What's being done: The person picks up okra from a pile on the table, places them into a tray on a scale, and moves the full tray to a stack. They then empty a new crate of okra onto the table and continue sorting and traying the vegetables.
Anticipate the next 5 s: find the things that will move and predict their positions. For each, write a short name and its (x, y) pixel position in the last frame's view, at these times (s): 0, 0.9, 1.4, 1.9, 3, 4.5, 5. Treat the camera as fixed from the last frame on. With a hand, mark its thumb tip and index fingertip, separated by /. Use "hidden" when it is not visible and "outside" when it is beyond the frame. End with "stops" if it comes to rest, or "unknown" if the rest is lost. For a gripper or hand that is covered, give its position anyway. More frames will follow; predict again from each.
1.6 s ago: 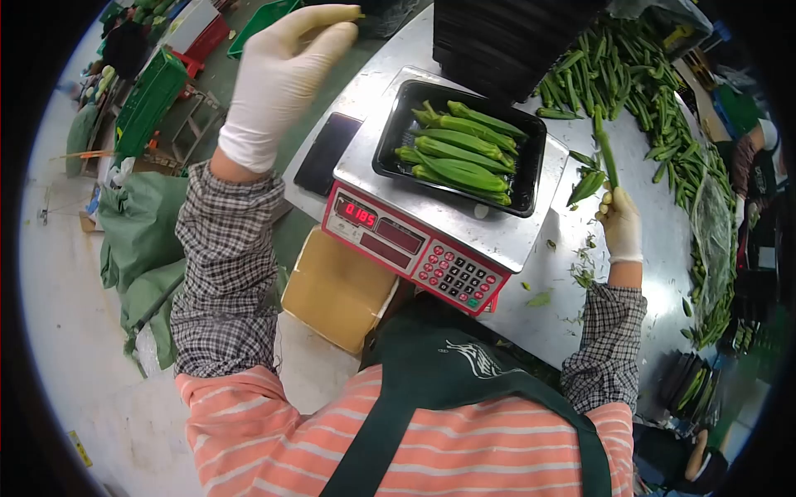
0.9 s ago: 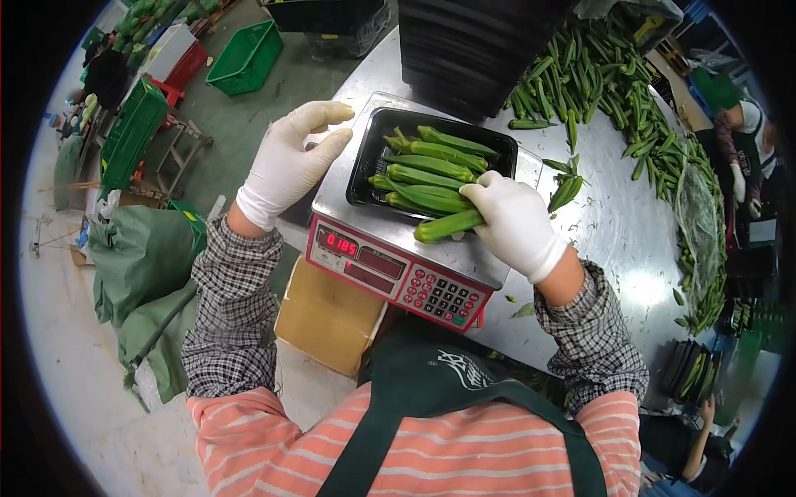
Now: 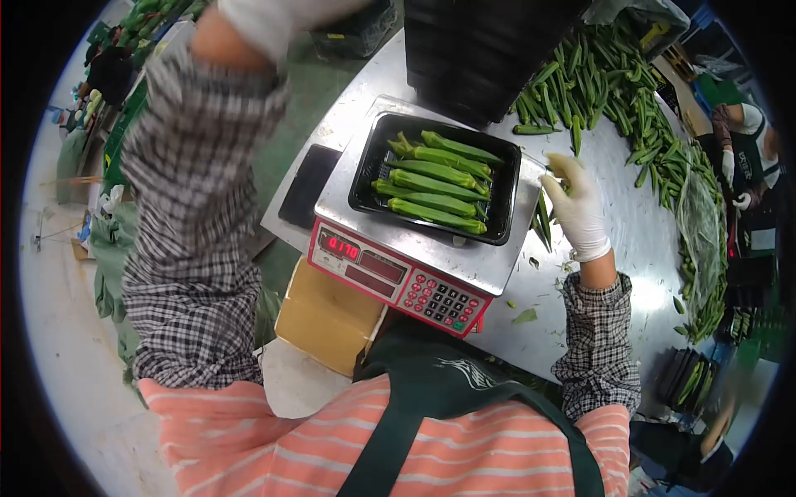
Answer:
black plastic tray: (434, 178) (434, 178) (434, 178) (453, 182) (665, 371) stops
black plastic tray: hidden hidden hidden hidden (453, 188) (446, 205) (446, 205)
handful of okra: hidden hidden hidden hidden hidden (586, 179) (541, 136)
handful of okra: hidden hidden hidden hidden hidden (578, 224) (637, 194)
left hand: outside (403, 144)/(399, 139) (218, 32)/(206, 28) unknown
right hand: (533, 173)/(534, 153) (445, 164)/(444, 154) (533, 161)/(538, 149) (498, 217)/(500, 226) (663, 397)/(665, 400) (591, 226)/(587, 215) (634, 204)/(634, 205)

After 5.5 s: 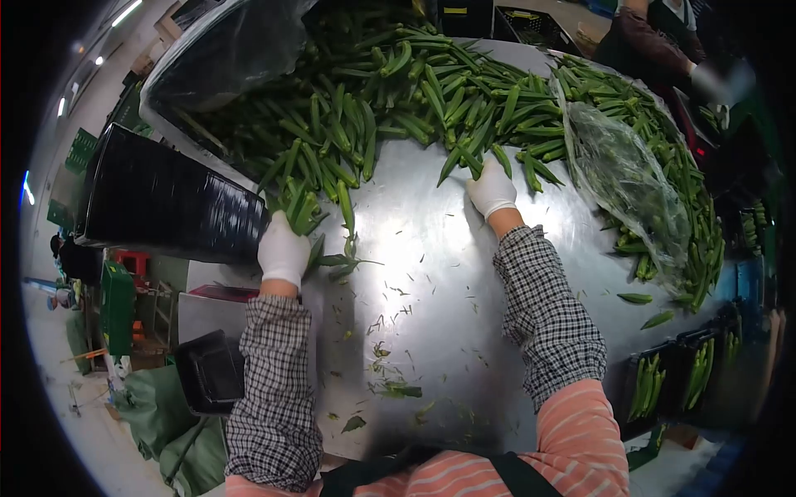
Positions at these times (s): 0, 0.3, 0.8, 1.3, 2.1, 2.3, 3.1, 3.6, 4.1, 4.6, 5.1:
handful of okra: (302, 214) (310, 240) (443, 152) (471, 137) (273, 350) (203, 389) (182, 404) (173, 397) stops
handful of okra: (474, 165) (528, 160) (529, 163) (501, 136) (341, 342) (236, 373) (164, 364) (169, 370) (200, 381) (199, 377) (192, 399)
left hand: (296, 237)/(283, 221) (309, 270)/(296, 255) (439, 170)/(426, 157) (478, 162)/(461, 150) (267, 365)/(282, 316) (203, 406)/(207, 359) (171, 403)/(176, 384) (148, 374)/(154, 366) (147, 381)/(151, 373) (165, 364)/(170, 353) (134, 374)/(141, 359)
right hand: (468, 181)/(484, 173) (527, 172)/(536, 159) (532, 180)/(541, 172) (488, 153)/(492, 151) (348, 333)/(311, 312) (229, 363)/(216, 353) (159, 360)/(162, 361) (161, 372)/(168, 362) (183, 373)/(187, 345) (211, 395)/(202, 377) (192, 399)/(184, 380)

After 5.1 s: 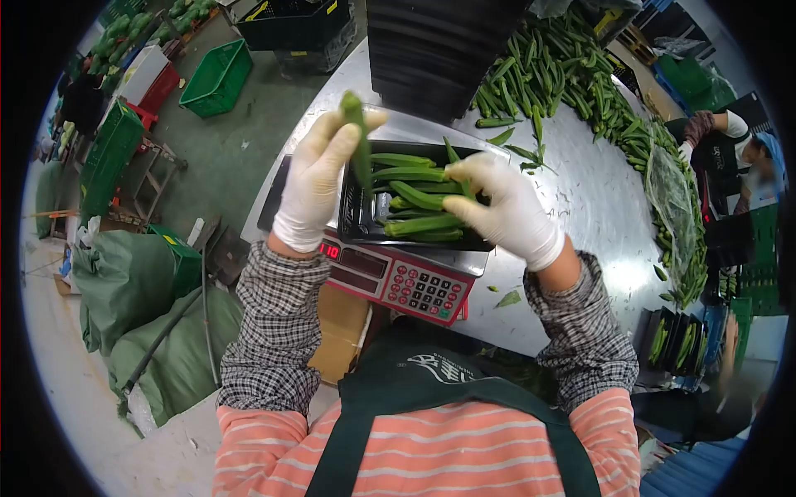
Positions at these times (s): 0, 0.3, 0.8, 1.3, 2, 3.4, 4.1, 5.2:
black plastic tray: (417, 196) (417, 196) (417, 196) (417, 196) (417, 196) (417, 196) (417, 196) (632, 272)
okra pod: hidden hidden hidden hidden (520, 82) (430, 189) (383, 195) hidden
okra pod: hidden hidden hidden hidden hidden hidden (509, 172) (622, 334)
left hand: (352, 123)/(372, 113) (499, 141)/(491, 87) (443, 171)/(456, 160) (353, 198)/(356, 173) (291, 258)/(288, 243) (369, 158)/(382, 140) (261, 142)/(289, 129) outside
right hand: (451, 204)/(453, 173) (570, 224)/(564, 200) (626, 365)/(632, 360) (552, 140)/(553, 137) (512, 102)/(533, 86) (464, 208)/(447, 156) (514, 191)/(499, 162) (639, 319)/(639, 312)

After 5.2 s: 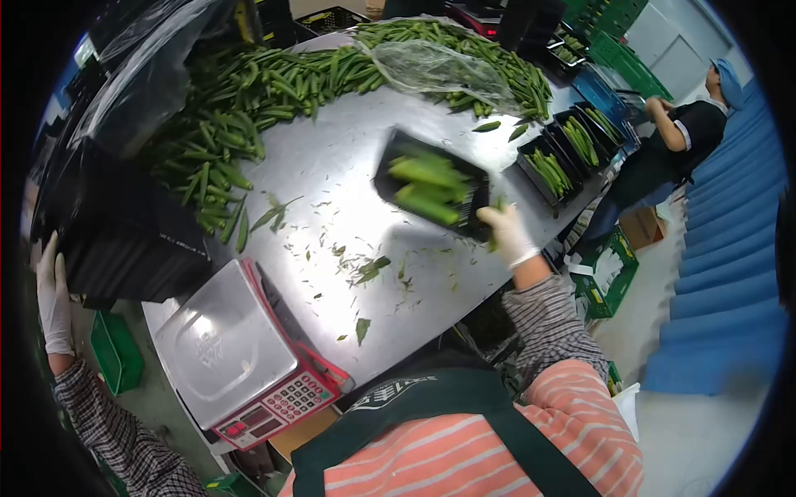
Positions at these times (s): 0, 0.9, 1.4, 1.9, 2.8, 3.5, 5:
black plastic tray: (432, 184) (553, 161) stops
black plastic tray: hidden (188, 357) (219, 365) stops
large dark green crate: (161, 109) (161, 109) (161, 109) (161, 109) (130, 114) (153, 67) (170, 98)
clear plastic crate liner: (151, 117) (151, 117) (151, 117) (151, 117) (130, 99) (150, 56) (192, 82)
okra pod: (496, 224) (502, 135) (211, 375) (234, 382) stops
left hand: (56, 256)/(51, 231) (204, 411)/(204, 399) (173, 412)/(153, 403) (102, 303)/(123, 295) (113, 379)/(121, 372) (138, 98)/(126, 81) (121, 220)/(128, 212)
right hand: (480, 211)/(478, 201) (487, 150)/(483, 148) (213, 383)/(208, 369) (170, 208)/(193, 216) (117, 108)/(111, 94) (170, 97)/(165, 91) (224, 54)/(218, 46)

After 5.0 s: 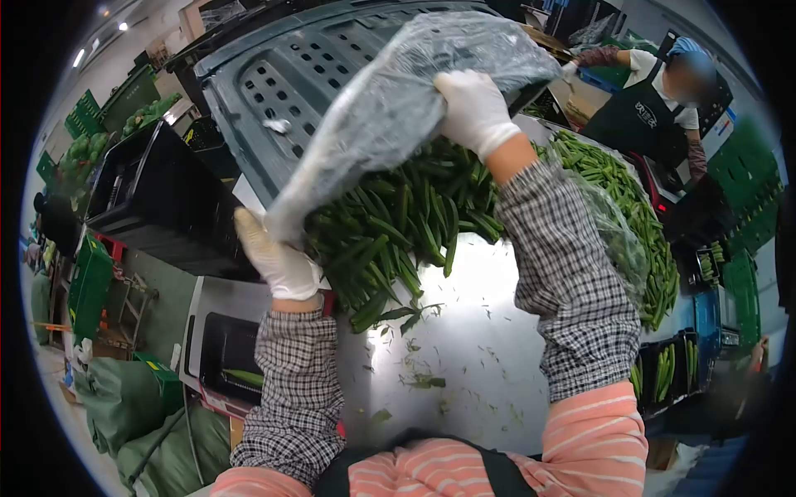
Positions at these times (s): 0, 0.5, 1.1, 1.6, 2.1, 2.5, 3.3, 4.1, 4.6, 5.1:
large dark green crate: (361, 106) (452, 242) (419, 139) (391, 81) (405, 76) (402, 159) (625, 366) stops
clear plastic crate liner: (392, 106) (590, 272) (455, 204) (386, 115) (416, 115) (368, 227) stops
small bunch of okra: hidden hidden hidden hidden hidden hidden (531, 461) (350, 384) (385, 425) (248, 367)
small bunch of okra: hidden hidden hidden hidden hidden (575, 449) (565, 450) (562, 383) (565, 408) hidden
left hand: (239, 209)/(252, 192) (354, 341)/(360, 312) (282, 139)/(321, 132) (320, 73)/(323, 54) (317, 67)/(308, 46) (374, 52)/(353, 3) (513, 465)/(524, 457) (377, 386)/(378, 394) (396, 421)/(397, 414) (245, 372)/(243, 354)
right hand: (441, 108)/(441, 93) (537, 327)/(552, 306) (478, 160)/(478, 143) (415, 56)/(410, 39) (642, 189)/(632, 180) (594, 416)/(590, 409) (552, 454)/(559, 447) (554, 396)/(554, 380) (465, 386)/(468, 373) (520, 359)/(523, 357)

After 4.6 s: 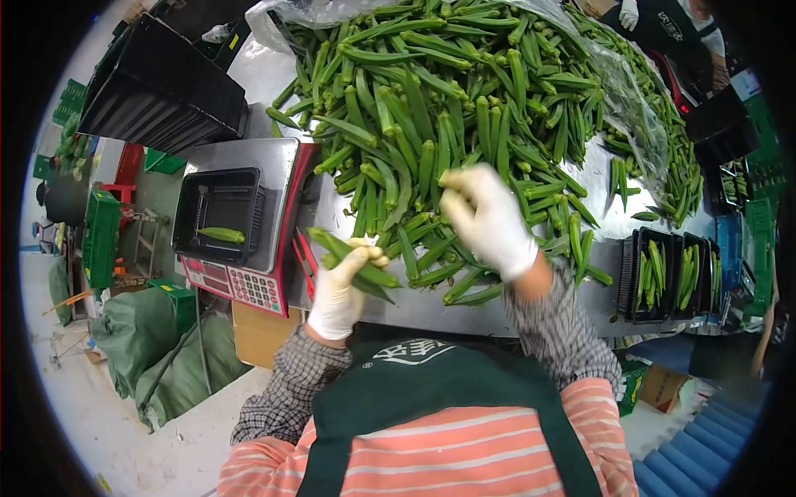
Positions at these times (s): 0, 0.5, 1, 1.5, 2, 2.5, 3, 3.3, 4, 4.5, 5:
small bunch of okra: (352, 262) (216, 215) (222, 223) stops
blemished okra pod: hidden hidden hidden hidden hidden (477, 125) (600, 386) (602, 385) hidden hidden hidden
left hand: (361, 250)/(364, 243) (213, 220)/(209, 196) (369, 248)/(371, 220) (386, 255)/(384, 234) (388, 254)/(387, 235) (407, 250)/(409, 231) (498, 324)/(510, 309) (484, 327)/(494, 314) (506, 304)/(516, 296) (478, 200)/(492, 191) (474, 177)/(493, 169)
right hand: (445, 200)/(448, 184) (515, 171)/(520, 174) (508, 221)/(514, 207) (500, 158)/(500, 153) (408, 100)/(418, 86) (476, 102)/(485, 116) (606, 390)/(611, 386) (608, 392)/(612, 389) (538, 254)/(543, 245) (602, 263)/(603, 254) (607, 249)/(602, 240)

